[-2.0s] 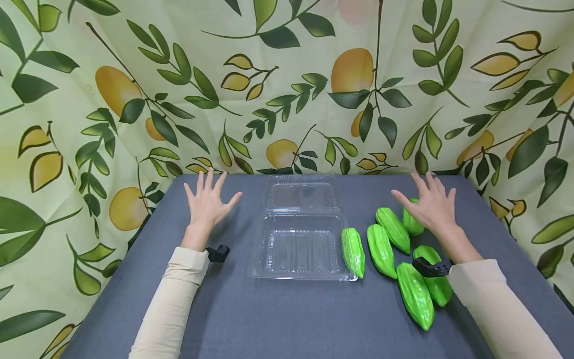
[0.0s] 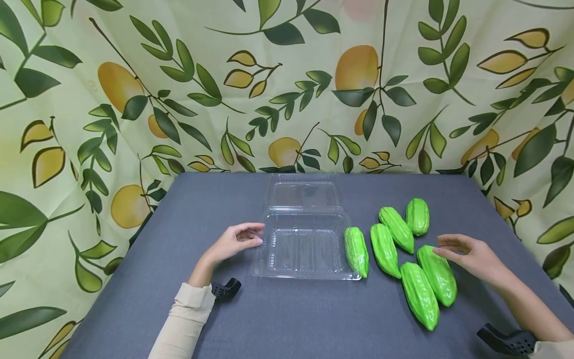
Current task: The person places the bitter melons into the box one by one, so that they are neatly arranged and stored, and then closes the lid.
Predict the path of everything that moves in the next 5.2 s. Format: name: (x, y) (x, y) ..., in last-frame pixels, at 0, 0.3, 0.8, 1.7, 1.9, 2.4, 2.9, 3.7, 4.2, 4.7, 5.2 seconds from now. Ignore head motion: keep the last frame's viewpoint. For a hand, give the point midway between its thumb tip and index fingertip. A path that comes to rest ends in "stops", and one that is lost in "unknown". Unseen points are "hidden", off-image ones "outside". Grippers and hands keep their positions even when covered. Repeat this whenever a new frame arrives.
green bitter melon: (437, 275) (437, 275) (437, 276) (440, 265) (437, 260) (423, 249) (405, 242) (378, 241) (357, 240) (339, 239) (326, 237)
right hand: (442, 247) (447, 255) (449, 264) (451, 256) (450, 251) (435, 243) (420, 236) (391, 234) (370, 233) (350, 232) (335, 231)

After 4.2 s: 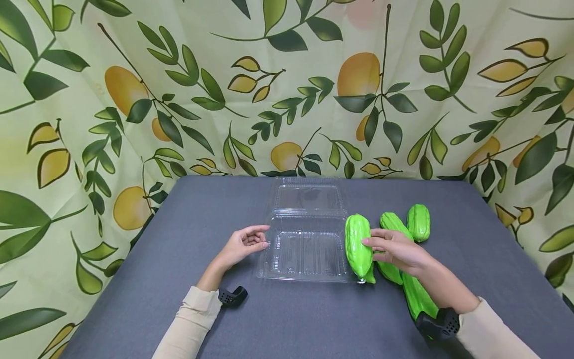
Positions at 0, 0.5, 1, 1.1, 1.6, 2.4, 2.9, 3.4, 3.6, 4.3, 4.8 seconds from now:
green bitter melon: (359, 244) (340, 243) (327, 241) (325, 241) (313, 243) (296, 246) (289, 247) (280, 248) stops
right hand: (371, 237) (352, 236) (337, 235) (335, 236) (321, 239) (302, 242) (291, 245) (288, 248) (289, 249) (300, 243) (311, 245)

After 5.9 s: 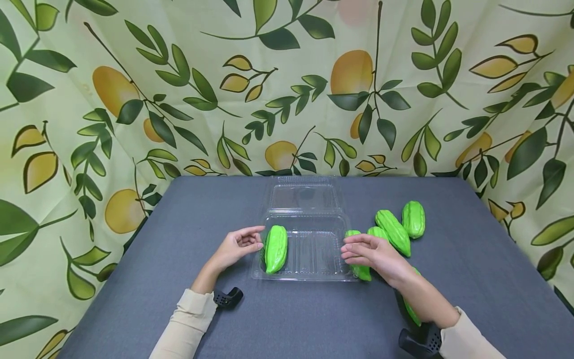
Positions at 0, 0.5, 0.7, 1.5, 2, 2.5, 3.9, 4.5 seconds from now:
right hand: (349, 246) (370, 244) (378, 245) (403, 250) (415, 252) (425, 256) (426, 276) (419, 279)

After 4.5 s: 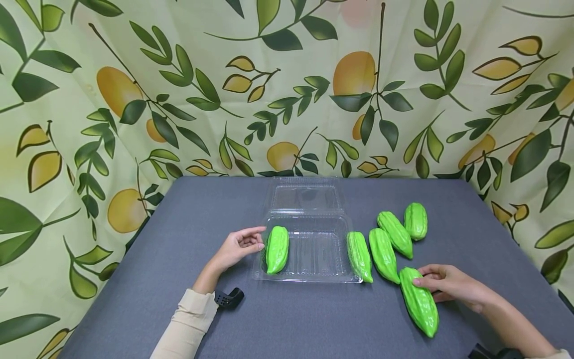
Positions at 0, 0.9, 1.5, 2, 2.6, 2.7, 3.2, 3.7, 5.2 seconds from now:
green bitter melon: (419, 301) (415, 302) (416, 294) (412, 284) (400, 273) (397, 271) (384, 262) (372, 258) (341, 251)
right hand: (421, 281) (417, 285) (423, 274) (417, 264) (408, 253) (405, 251) (395, 244) (382, 239) (349, 233)

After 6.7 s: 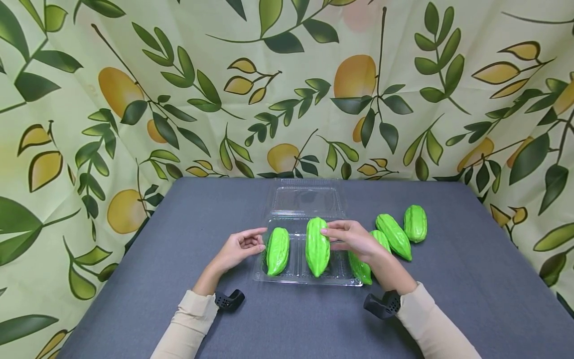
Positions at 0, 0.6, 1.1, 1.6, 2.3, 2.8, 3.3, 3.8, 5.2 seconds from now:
green bitter melon: (317, 246) (306, 248) (301, 246) stops
right hand: (326, 231) (314, 232) (309, 231) (305, 236) (307, 239) (308, 240) (314, 238) (318, 237) (363, 238)

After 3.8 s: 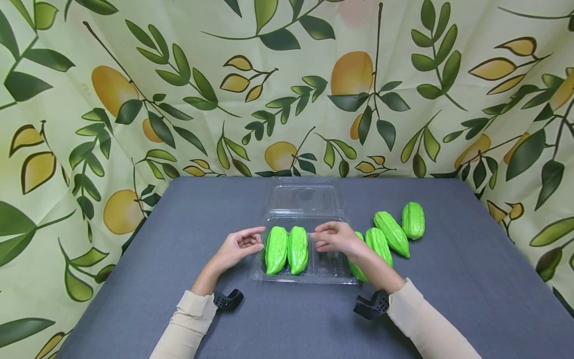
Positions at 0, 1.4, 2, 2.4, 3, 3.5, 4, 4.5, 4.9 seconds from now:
right hand: (316, 236) (361, 236) (391, 229) (407, 223) (427, 221) (430, 226) (427, 225) (422, 225) (421, 226)

